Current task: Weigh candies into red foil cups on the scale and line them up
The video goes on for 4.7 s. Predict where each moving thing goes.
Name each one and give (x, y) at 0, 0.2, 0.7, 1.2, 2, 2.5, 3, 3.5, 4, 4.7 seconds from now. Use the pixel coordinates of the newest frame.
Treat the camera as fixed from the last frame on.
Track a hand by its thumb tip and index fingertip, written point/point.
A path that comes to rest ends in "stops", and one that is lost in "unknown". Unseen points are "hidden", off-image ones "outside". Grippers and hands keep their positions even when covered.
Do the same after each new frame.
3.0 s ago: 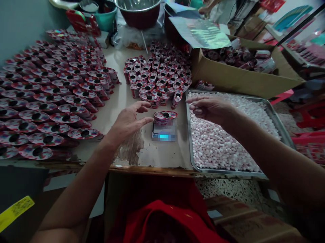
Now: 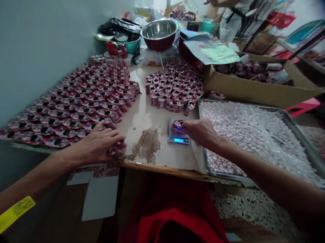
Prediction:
red foil cup: (116, 150) (114, 151) (105, 150) stops
red foil cup: (178, 126) (183, 126) (183, 126) (183, 126) (183, 126) (166, 121) (121, 134) (120, 130) stops
red foil cup: hidden hidden hidden hidden (177, 104) (176, 105) (178, 120) (183, 125) stops
left hand: (117, 154)/(124, 143) (110, 157)/(126, 139) (169, 131)/(169, 118) (175, 131)/(175, 117) (159, 103)/(156, 100) (165, 123)/(170, 119) (125, 132)/(126, 129) (155, 130)/(156, 126) (170, 126)/(172, 116) (186, 131)/(184, 122)
right hand: (183, 129)/(184, 130) (194, 121)/(194, 118) (199, 114)/(198, 111) (198, 124)/(198, 124) (207, 110)/(205, 114) (182, 108)/(179, 107) (180, 121)/(182, 123) (221, 129)/(219, 125) (237, 121)/(238, 121) (219, 111)/(221, 108)

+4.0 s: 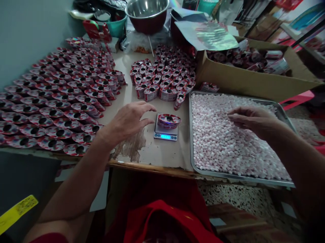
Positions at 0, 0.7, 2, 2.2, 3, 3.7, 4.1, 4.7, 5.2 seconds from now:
red foil cup: (169, 121) (169, 121) (143, 108) (112, 121) (107, 121) (103, 122) stops
red foil cup: (179, 101) (179, 101) (179, 101) (178, 101) (175, 111) (170, 119) (170, 119) (170, 119) (173, 118)
left hand: (154, 122)/(156, 111) (173, 127)/(171, 117) (149, 115)/(143, 104) (118, 124)/(120, 116) (126, 132)/(128, 124) (149, 129)/(149, 123) (151, 131)/(151, 123) (157, 124)/(157, 110) (175, 122)/(179, 112)
right hand: (228, 116)/(229, 116) (209, 105)/(212, 101) (220, 103)/(217, 99) (178, 95)/(179, 91) (178, 116)/(175, 114) (212, 123)/(210, 123) (215, 127)/(214, 125) unknown

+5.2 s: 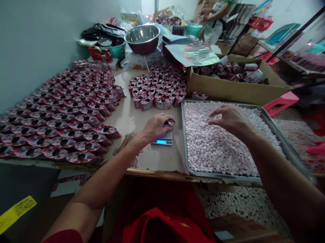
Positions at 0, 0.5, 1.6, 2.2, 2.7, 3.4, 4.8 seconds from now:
red foil cup: (168, 125) (144, 115) (113, 124) hidden hidden (107, 122) (107, 122)
red foil cup: (164, 103) (164, 103) (162, 128) (162, 128) (162, 128) (179, 116) (163, 127)
left hand: (169, 128)/(173, 119) (147, 121)/(145, 115) (123, 123)/(123, 122) (129, 129)/(133, 124) (126, 126)/(132, 122) (178, 116)/(181, 111) (151, 119)/(147, 112)
right hand: (209, 122)/(210, 118) (172, 99)/(168, 95) (178, 104)/(178, 106) (176, 109)/(177, 107) unknown

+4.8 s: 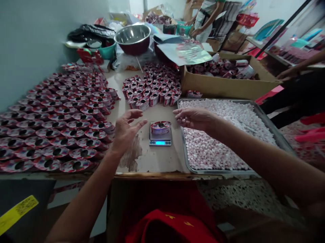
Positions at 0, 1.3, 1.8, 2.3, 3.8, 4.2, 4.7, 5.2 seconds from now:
red foil cup: (160, 128) (162, 120) (111, 121) (108, 120) stops
red foil cup: hidden (140, 105) (141, 104) (157, 128) stops
left hand: (148, 121)/(143, 113) (160, 122)/(163, 119) (118, 124)/(120, 119) (136, 136)/(139, 124) (151, 132)/(152, 121) (152, 130)/(152, 120) (154, 129)/(157, 116) (150, 133)/(151, 119)
right hand: (178, 117)/(174, 112) (198, 116)/(196, 111) (144, 105)/(143, 106) (161, 127)/(164, 125) (163, 123)/(158, 123) (159, 122)/(156, 121) (174, 117)/(178, 113) (160, 124)/(155, 122)

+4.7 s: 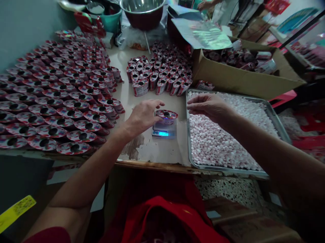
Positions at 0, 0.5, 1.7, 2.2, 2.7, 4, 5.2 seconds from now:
red foil cup: (166, 117) (164, 118) (166, 117) (165, 117) (150, 98) (116, 95) (116, 95)
red foil cup: hidden hidden hidden (159, 84) (161, 85) (163, 115) (164, 115)
left hand: (160, 118)/(164, 105) (154, 122)/(156, 107) (157, 119)/(159, 103) (160, 121)/(163, 105) (153, 105)/(156, 95) (145, 112)/(146, 108) (167, 122)/(168, 113)
right hand: (184, 107)/(189, 104) (166, 114)/(162, 111) (186, 107)/(183, 107) (175, 108)/(166, 104) (165, 87)/(163, 86) (222, 118)/(223, 113) (172, 115)/(165, 114)

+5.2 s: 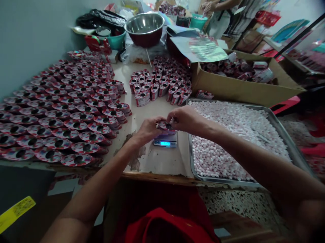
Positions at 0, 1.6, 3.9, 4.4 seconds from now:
red foil cup: (165, 126) (146, 98) (124, 104) (124, 104)
left hand: (168, 132)/(168, 123) (148, 103)/(151, 97) unknown
right hand: (172, 125)/(165, 124) (195, 113)/(196, 109) unknown

